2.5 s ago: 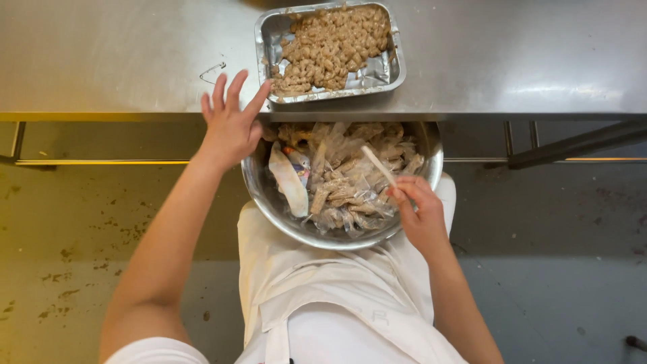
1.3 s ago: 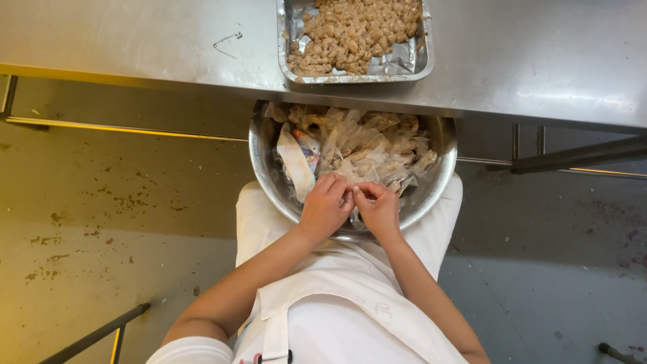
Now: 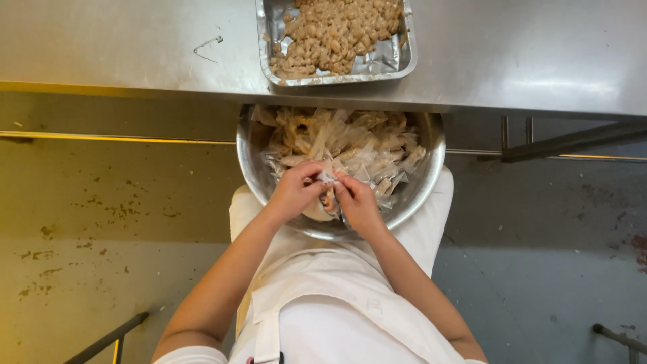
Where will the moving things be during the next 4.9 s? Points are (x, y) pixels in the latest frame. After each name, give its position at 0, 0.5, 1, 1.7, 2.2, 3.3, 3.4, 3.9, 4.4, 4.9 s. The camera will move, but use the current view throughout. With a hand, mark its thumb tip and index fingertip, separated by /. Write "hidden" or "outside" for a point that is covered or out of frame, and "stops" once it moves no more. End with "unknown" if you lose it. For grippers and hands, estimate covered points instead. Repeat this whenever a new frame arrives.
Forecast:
patterned white and orange cloth: (320, 197) (288, 155) (270, 144) stops
open safety pin: (207, 48) (207, 48) (207, 48) (207, 48) (207, 48) hidden hidden (218, 60) (203, 48) (203, 48)
meat-filled clear casing: (335, 190) (342, 152) hidden hidden hidden hidden hidden hidden hidden hidden
meat-filled clear casing: hidden hidden hidden (364, 201) (341, 194) (358, 193) (362, 193) (363, 190) (359, 169) (348, 186)
left hand: (330, 187)/(328, 174) (296, 152)/(279, 120) unknown
right hand: (338, 185)/(333, 187) (347, 145)/(337, 143) (331, 195)/(331, 190) (363, 194)/(357, 186) (349, 198)/(340, 211) (373, 166)/(365, 174) (374, 169)/(367, 177) (372, 176)/(367, 187) (374, 166)/(371, 166) (351, 184)/(350, 181)

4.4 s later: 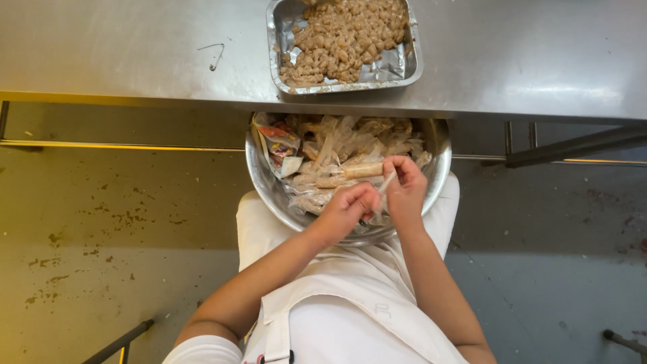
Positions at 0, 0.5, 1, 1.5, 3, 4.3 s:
meat-filled clear casing: (368, 171) (357, 188) (363, 199) (352, 207) hidden hidden
left hand: (374, 194)/(378, 203) (347, 172)/(351, 163) (347, 199)/(345, 196) (336, 199)/(339, 196) (342, 141)/(334, 142) (361, 197)/(369, 183)
right hand: (382, 168)/(379, 168) (360, 185)/(359, 183) (356, 192)/(354, 183) (342, 200)/(338, 196) (384, 175)/(394, 163) (363, 189)/(358, 200)

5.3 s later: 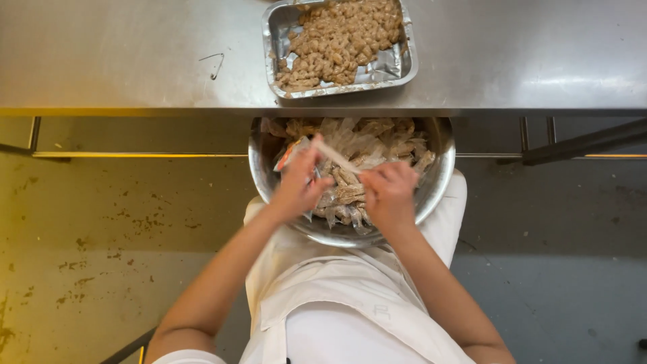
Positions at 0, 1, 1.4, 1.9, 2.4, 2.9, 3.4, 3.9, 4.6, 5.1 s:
patterned white and orange cloth: (289, 156) (289, 156) (289, 156) (308, 187) (310, 203) (294, 172) stops
meat-filled clear casing: (355, 171) (352, 193) (347, 199) (349, 199) (324, 197) (321, 49) hidden hidden hidden hidden
meat-filled clear casing: hidden hidden hidden hidden hidden hidden hidden hidden (367, 194) (421, 163)
left hand: (326, 172)/(325, 145) (344, 199)/(343, 195) (337, 198)/(338, 194) (306, 176)/(308, 168) (302, 163)/(307, 172) (324, 108)/(333, 74) (364, 172)/(362, 153) (374, 174)/(373, 175) (360, 137)/(374, 148) (388, 167)/(390, 149)
right hand: (364, 175)/(365, 178) (350, 193)/(351, 186) (342, 199)/(337, 192) (349, 187)/(342, 188) (327, 197)/(323, 199) (374, 166)/(374, 163) (394, 159)/(389, 158) (405, 168)/(399, 161) (372, 178)/(362, 171) (440, 155)/(425, 156)

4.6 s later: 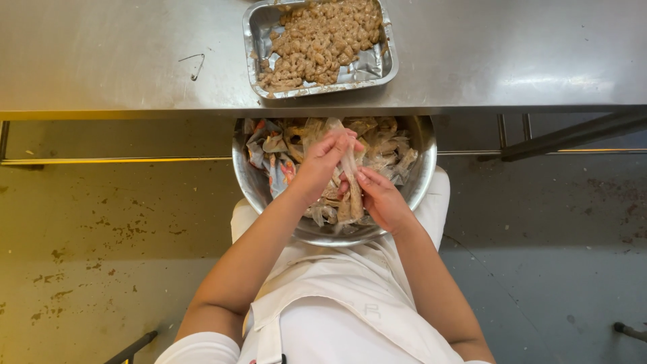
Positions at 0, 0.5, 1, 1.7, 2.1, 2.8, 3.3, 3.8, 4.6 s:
meat-filled clear casing: (353, 190) (404, 159) hidden hidden hidden hidden hidden hidden hidden
meat-filled clear casing: hidden hidden hidden (352, 155) (349, 199) (367, 179) (378, 170) (350, 163) (341, 178)
left hand: (344, 134)/(358, 144) (373, 163)/(374, 145) (366, 159)/(366, 131) (349, 169)/(348, 159) (330, 138)/(335, 144) (357, 183)/(354, 177) (256, 118)/(267, 77) (301, 149)/(302, 120) (341, 181)/(330, 155)
right hand: (357, 175)/(347, 168) (423, 151)/(409, 152) (395, 143)/(388, 131) (361, 160)/(353, 165) (352, 182)/(343, 189) (369, 186)/(364, 191) (383, 175)/(376, 178) (344, 166)/(345, 167) (336, 175)/(341, 178)

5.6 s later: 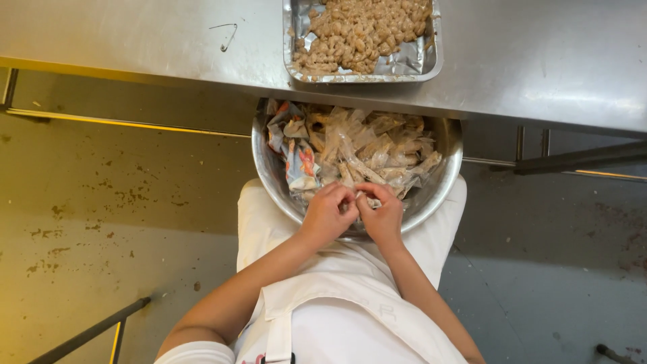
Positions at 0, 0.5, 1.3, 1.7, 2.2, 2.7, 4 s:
patterned white and orange cloth: (297, 158) (297, 158) (338, 185) (318, 176) (312, 169) stops
meat-filled clear casing: (368, 201) (357, 205) (339, 204) (357, 183) hidden hidden hidden
meat-filled clear casing: hidden hidden hidden hidden (373, 149) (364, 201) (431, 174)
left hand: (352, 197)/(351, 197) (348, 200)/(349, 198) (338, 180)/(337, 182) (315, 161)/(300, 130) (376, 85)/(383, 36) (353, 132)/(356, 149) (338, 84)/(337, 76)
right hand: (359, 194)/(358, 186) (354, 203)/(349, 200) (338, 193)/(332, 194) (363, 168)/(353, 167) (373, 160)/(369, 163) (373, 182)/(367, 186) (438, 189)/(424, 196)

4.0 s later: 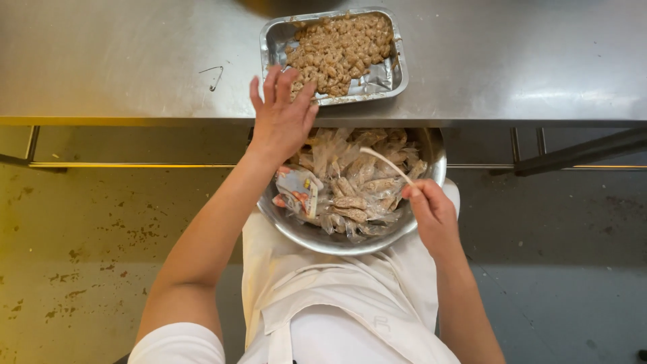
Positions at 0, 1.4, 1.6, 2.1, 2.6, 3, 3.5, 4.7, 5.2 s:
patterned white and orange cloth: (297, 191) (297, 191) (297, 191) (297, 191) (325, 200) (315, 180) (303, 177) stops
meat-filled clear casing: (405, 179) (350, 211) (343, 212) (330, 221) (333, 206) (345, 192) hidden hidden hidden
meat-filled clear casing: hidden hidden hidden hidden hidden hidden hidden (353, 208) (411, 187)
left hand: (311, 108)/(309, 102) (342, 214)/(340, 211) (336, 211)/(336, 207) (324, 190)/(324, 185) (329, 196)/(331, 191) (323, 183)/(310, 151) (338, 89)/(345, 66) (348, 205)/(351, 196) (287, 96)/(295, 91)
right hand: (414, 193)/(403, 200) (347, 208)/(348, 201) (343, 209)/(345, 200) (336, 207)/(329, 206) (335, 204)/(333, 211) (354, 179)/(347, 174) (417, 172)/(415, 170) (355, 201)/(351, 206) (421, 192)/(407, 203)

